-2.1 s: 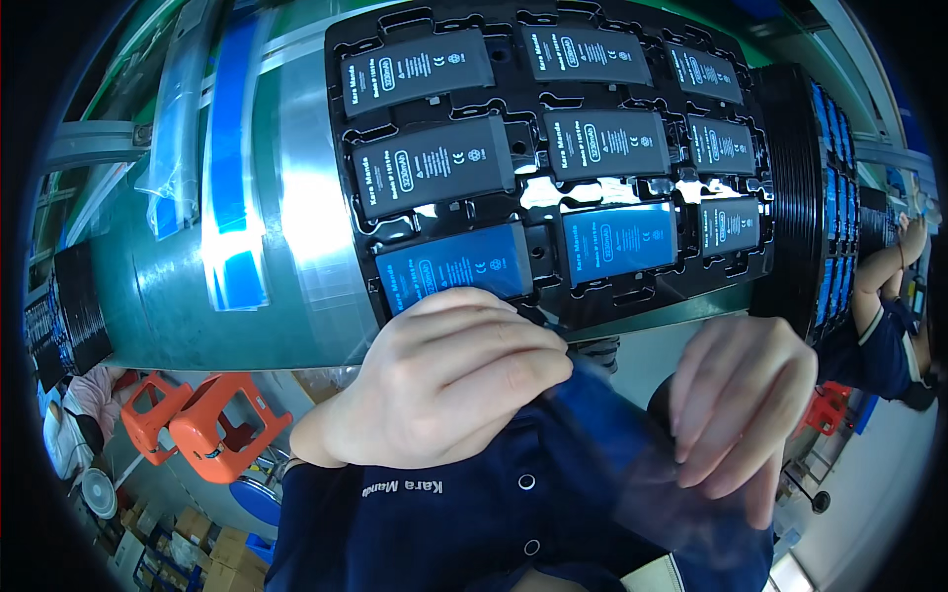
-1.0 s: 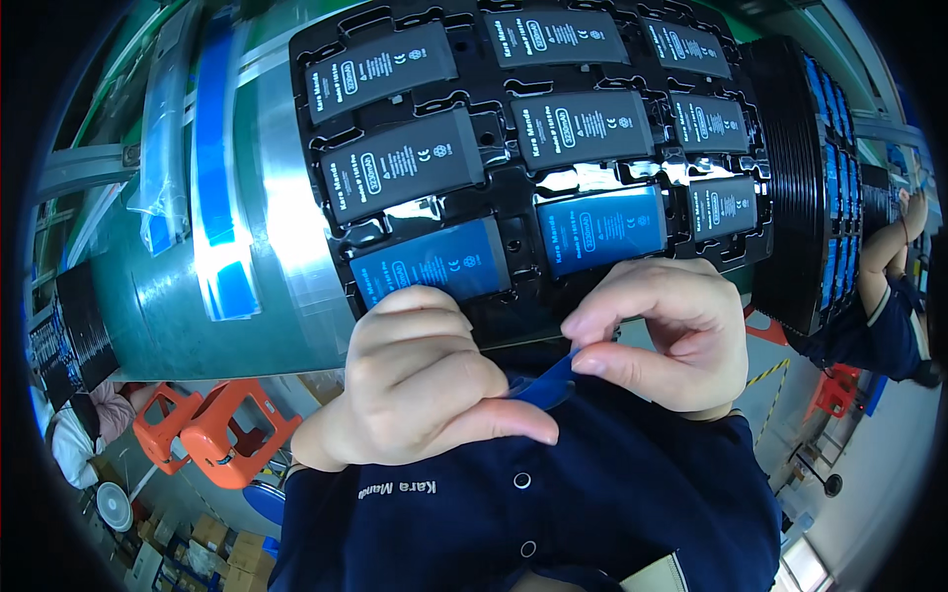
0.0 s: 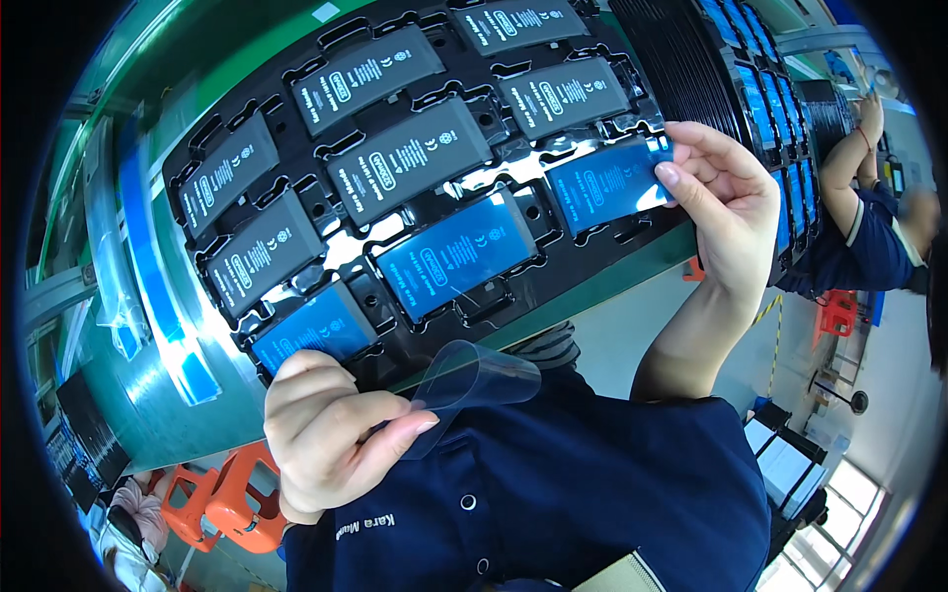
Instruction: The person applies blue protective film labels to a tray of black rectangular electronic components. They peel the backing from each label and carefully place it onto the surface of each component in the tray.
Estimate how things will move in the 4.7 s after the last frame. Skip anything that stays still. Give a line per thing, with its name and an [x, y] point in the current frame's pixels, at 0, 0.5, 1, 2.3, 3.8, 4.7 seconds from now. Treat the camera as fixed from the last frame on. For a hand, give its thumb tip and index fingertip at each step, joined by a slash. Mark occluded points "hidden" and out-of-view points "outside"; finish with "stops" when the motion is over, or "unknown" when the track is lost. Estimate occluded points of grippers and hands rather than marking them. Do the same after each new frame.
blue protective film label: [609, 184] [604, 183] [602, 183] [587, 189] [609, 184] [604, 184]
right hand: [658, 169]/[667, 122] [655, 164]/[657, 122] [652, 165]/[654, 123] [632, 210]/[628, 174] [656, 168]/[662, 125] [648, 167]/[655, 128]

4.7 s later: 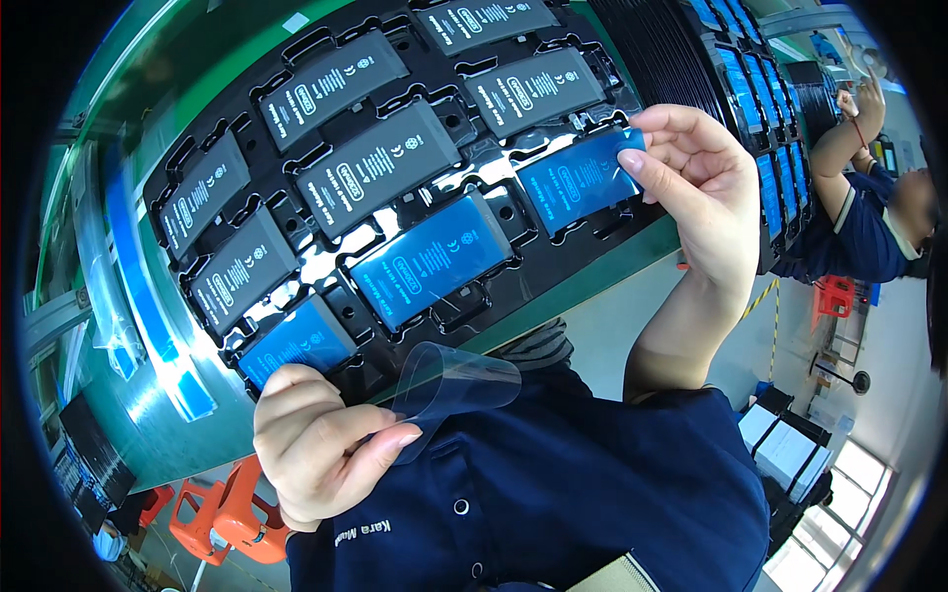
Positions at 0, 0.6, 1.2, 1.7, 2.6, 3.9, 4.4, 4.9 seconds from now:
blue protective film label: hidden hidden hidden hidden hidden [325, 456] [316, 423] [351, 416]
clear plastic backing strip: [451, 384] [450, 383] [452, 384] [452, 383] [453, 380] [359, 510] [311, 495] [344, 420]
right hand: [627, 158]/[632, 118] [623, 159]/[626, 123] [646, 160]/[656, 121] [633, 155]/[639, 117] [618, 159]/[618, 126] [370, 431]/[302, 377] [359, 413]/[293, 369] [368, 404]/[305, 405]

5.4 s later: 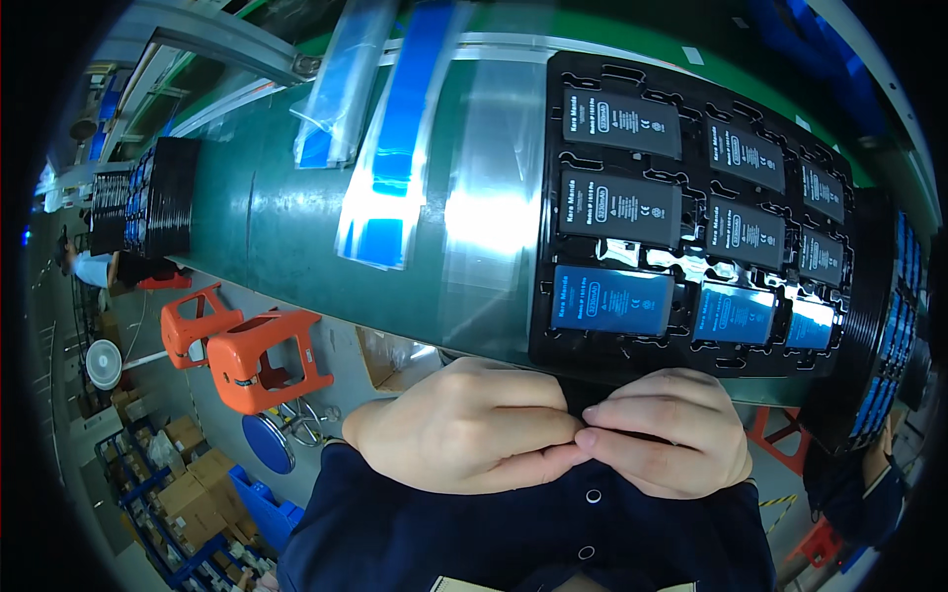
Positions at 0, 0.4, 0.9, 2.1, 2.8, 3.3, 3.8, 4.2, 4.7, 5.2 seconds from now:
blue protective film label: [607, 404] [584, 424] [540, 425] [677, 166] [637, 224] [633, 222] [632, 222] [627, 218] [626, 221] [615, 215]
clear plastic backing strip: [598, 403] [572, 422] [486, 432] hidden hidden hidden hidden hidden hidden hidden
left hand: [573, 454]/[567, 434] [567, 445]/[555, 424] [518, 379]/[502, 378] [530, 95]/[556, 24] unknown
right hand: [598, 447]/[590, 429] [594, 429]/[581, 415] [567, 432]/[544, 423] [732, 201]/[731, 157] [680, 232]/[696, 186] [678, 229]/[699, 194] [679, 227]/[698, 195] [676, 228]/[696, 196] [664, 231]/[679, 186] [679, 229]/[673, 197]

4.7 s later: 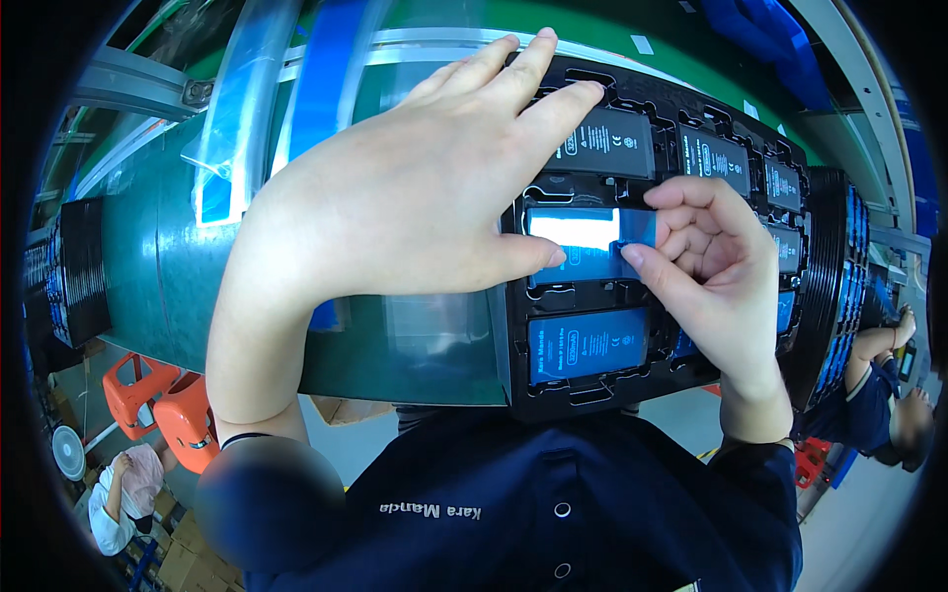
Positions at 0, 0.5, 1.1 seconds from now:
right hand: [634, 253]/[649, 203] [649, 249]/[644, 217] [635, 248]/[641, 221]

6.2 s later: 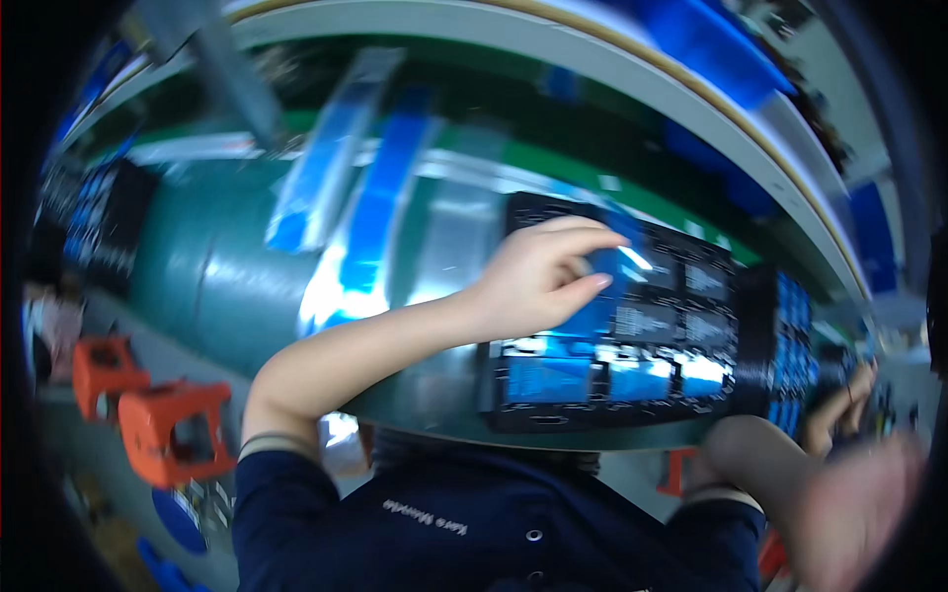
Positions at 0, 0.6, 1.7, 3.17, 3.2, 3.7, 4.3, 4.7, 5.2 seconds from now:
clear backing strip with blue labels: [595, 281] [611, 262] [611, 266] [621, 268] [624, 268] [596, 268] [624, 291] [617, 296] [615, 290]
blue protective film label: hidden [590, 311] [645, 332] stops
blue protective film label: hidden hidden hidden hidden hidden [649, 331] [647, 339] [741, 331] [707, 333]
left hand: [595, 285]/[619, 246] [603, 325]/[622, 304] [583, 274]/[587, 281] [583, 297]/[600, 284] [583, 305]/[601, 294] [590, 334]/[615, 304] [584, 328]/[601, 315] [591, 294]/[591, 302] [587, 294]/[579, 303]

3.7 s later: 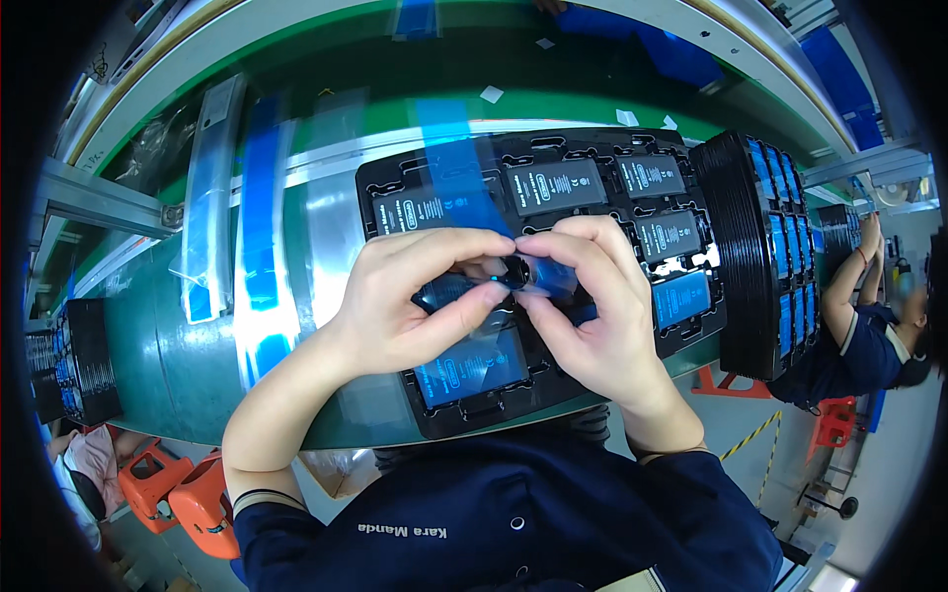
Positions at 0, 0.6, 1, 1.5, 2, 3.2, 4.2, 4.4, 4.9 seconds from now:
clear backing strip with blue labels: [462, 215] [507, 228] [496, 239] [498, 230] [496, 227] [499, 228] [466, 277] [436, 237] [403, 246]
blue protective film label: [541, 277] [536, 291] [708, 217] [666, 230] [666, 232] [664, 235] [663, 264] [662, 277] [662, 277]
blue protective film label: hidden hidden hidden hidden hidden hidden [522, 270] [505, 262] [454, 281]
left hand: [485, 296]/[502, 248] [477, 291]/[493, 267] [448, 256]/[471, 257] [449, 256]/[459, 263] [445, 259]/[456, 265] [450, 265]/[456, 269] [476, 308]/[468, 192] [460, 291]/[462, 272] [418, 292]/[403, 280]
right hand: [532, 298]/[530, 243] [558, 323]/[568, 305] [747, 231]/[751, 214] [698, 225]/[710, 198] [696, 229]/[706, 205] [688, 226]/[716, 191] [544, 279]/[522, 240] [491, 282]/[479, 243] [505, 267]/[488, 202]

